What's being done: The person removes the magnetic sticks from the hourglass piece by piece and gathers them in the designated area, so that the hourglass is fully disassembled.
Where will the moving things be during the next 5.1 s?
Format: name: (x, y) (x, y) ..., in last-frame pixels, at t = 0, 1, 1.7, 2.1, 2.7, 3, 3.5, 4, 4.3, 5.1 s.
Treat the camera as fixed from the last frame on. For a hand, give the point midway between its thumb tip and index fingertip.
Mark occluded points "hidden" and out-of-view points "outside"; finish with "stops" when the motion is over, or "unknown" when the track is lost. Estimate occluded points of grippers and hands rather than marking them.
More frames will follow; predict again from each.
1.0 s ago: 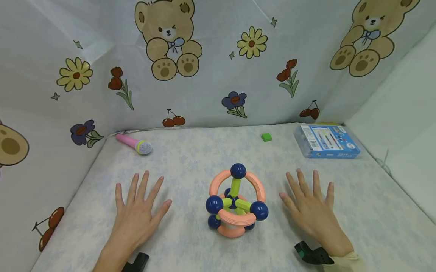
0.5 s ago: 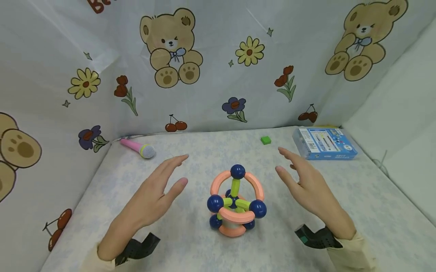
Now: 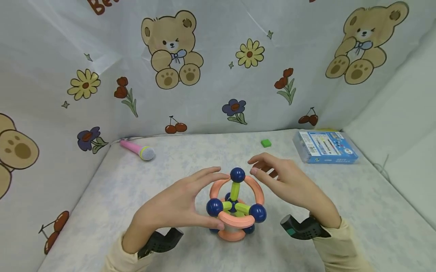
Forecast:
magnetic stick-and-ball hourglass: (234, 208) (223, 196) (221, 193) (221, 193) (218, 192) stops
curved pink magnetic stick: (257, 188) (245, 181) (244, 175) (247, 171) (255, 171) (254, 175) (254, 179) (249, 181) stops
dark blue magnetic ball: (258, 213) (241, 205) (239, 200) (238, 200) (233, 198) stops
curved pink magnetic stick: (236, 221) (218, 207) (217, 202) (216, 202) (210, 200) stops
curved pink magnetic stick: (218, 184) (211, 170) (208, 167) (208, 167) (205, 165) stops
dark blue magnetic ball: (215, 207) (202, 192) (200, 188) (199, 187) (195, 185) stops
straight lime green magnetic stick: (228, 206) (215, 193) (213, 189) (213, 189) (209, 187) stops
left hand: (230, 201) (209, 196) (207, 192) (207, 192) (202, 188) stops
right hand: (253, 168) (240, 174) (239, 167) (242, 163) (254, 165) (256, 170) (256, 173) (247, 166) (236, 184) (228, 201)

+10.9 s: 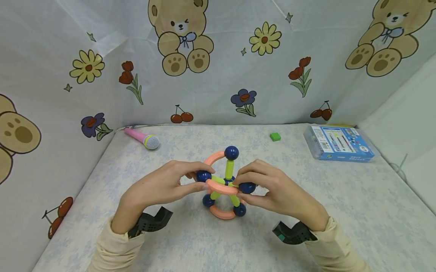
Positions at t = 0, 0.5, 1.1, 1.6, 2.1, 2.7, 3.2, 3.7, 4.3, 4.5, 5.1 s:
dark blue magnetic ball: (247, 186) (250, 176) (261, 154) (261, 157) (262, 158) (260, 151) stops
curved pink magnetic stick: (221, 188) (214, 198) (214, 197) (213, 198) (211, 198) (211, 198) (211, 197) (210, 198) (214, 199) (215, 199) (218, 196)
curved pink magnetic stick: (213, 157) (214, 157) (214, 157) (216, 158) (216, 158) (216, 159) (217, 159) (217, 158) (217, 159) (217, 159) (226, 165)
right hand: (239, 193) (242, 181) (261, 154) (264, 157) (267, 157) (270, 158) (268, 153) (255, 155) (237, 185) (230, 194) (220, 201)

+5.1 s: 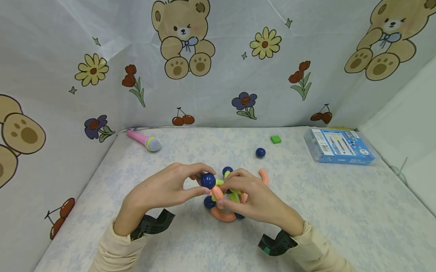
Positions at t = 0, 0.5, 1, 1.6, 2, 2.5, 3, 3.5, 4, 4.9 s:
curved pink magnetic stick: (219, 196) (220, 196) (230, 186) (266, 169) (273, 178) stops
curved pink magnetic stick: (227, 166) (234, 171) (234, 171) (234, 171) (234, 171) (234, 171) (234, 171) (235, 171) (233, 165) (246, 155)
right hand: (221, 202) (222, 202) (233, 187) (266, 160) (272, 170) (273, 172) (256, 168) (243, 177) (241, 170) (253, 157)

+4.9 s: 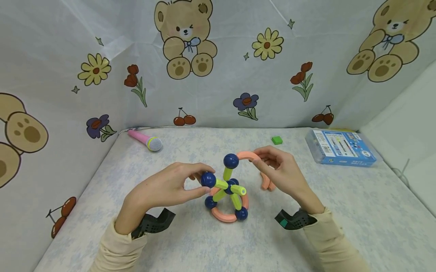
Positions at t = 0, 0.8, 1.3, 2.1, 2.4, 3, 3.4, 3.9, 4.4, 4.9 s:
curved pink magnetic stick: (249, 156) (253, 156) (251, 159) (264, 164) (278, 168) (282, 180) (282, 182) stops
dark blue magnetic ball: (208, 180) (255, 232) (255, 232) (255, 232) (255, 232) (255, 232) (255, 232) (253, 234) (237, 204) (234, 187)
straight lime green magnetic stick: (221, 184) (237, 230) (237, 230) (237, 230) (237, 230) (237, 230) (237, 230) (237, 234) (225, 202) hidden
left hand: (215, 183) (216, 182) (230, 174) (235, 171) (235, 168) (220, 168) (236, 220) (244, 237) (234, 211) (233, 192)
right hand: (255, 158) (257, 159) (256, 162) (266, 168) (277, 168) (286, 182) (286, 183) (284, 170) (269, 168) (239, 188)

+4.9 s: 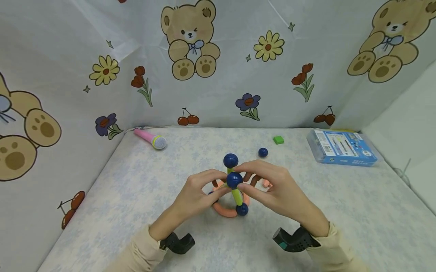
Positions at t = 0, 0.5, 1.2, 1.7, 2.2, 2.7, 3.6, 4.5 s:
dark blue magnetic ball: (234, 181) (227, 182) (271, 153) (280, 152) stops
straight lime green magnetic stick: hidden hidden (223, 182) (223, 183) (223, 183) (225, 183) (221, 179) (219, 172)
left hand: (234, 187) (229, 184) (225, 187) (233, 185) (233, 185) (237, 183) (236, 185) (229, 174)
right hand: (240, 182) (227, 187) (273, 157) (283, 153) (280, 152) (281, 154) (262, 148) (243, 168)

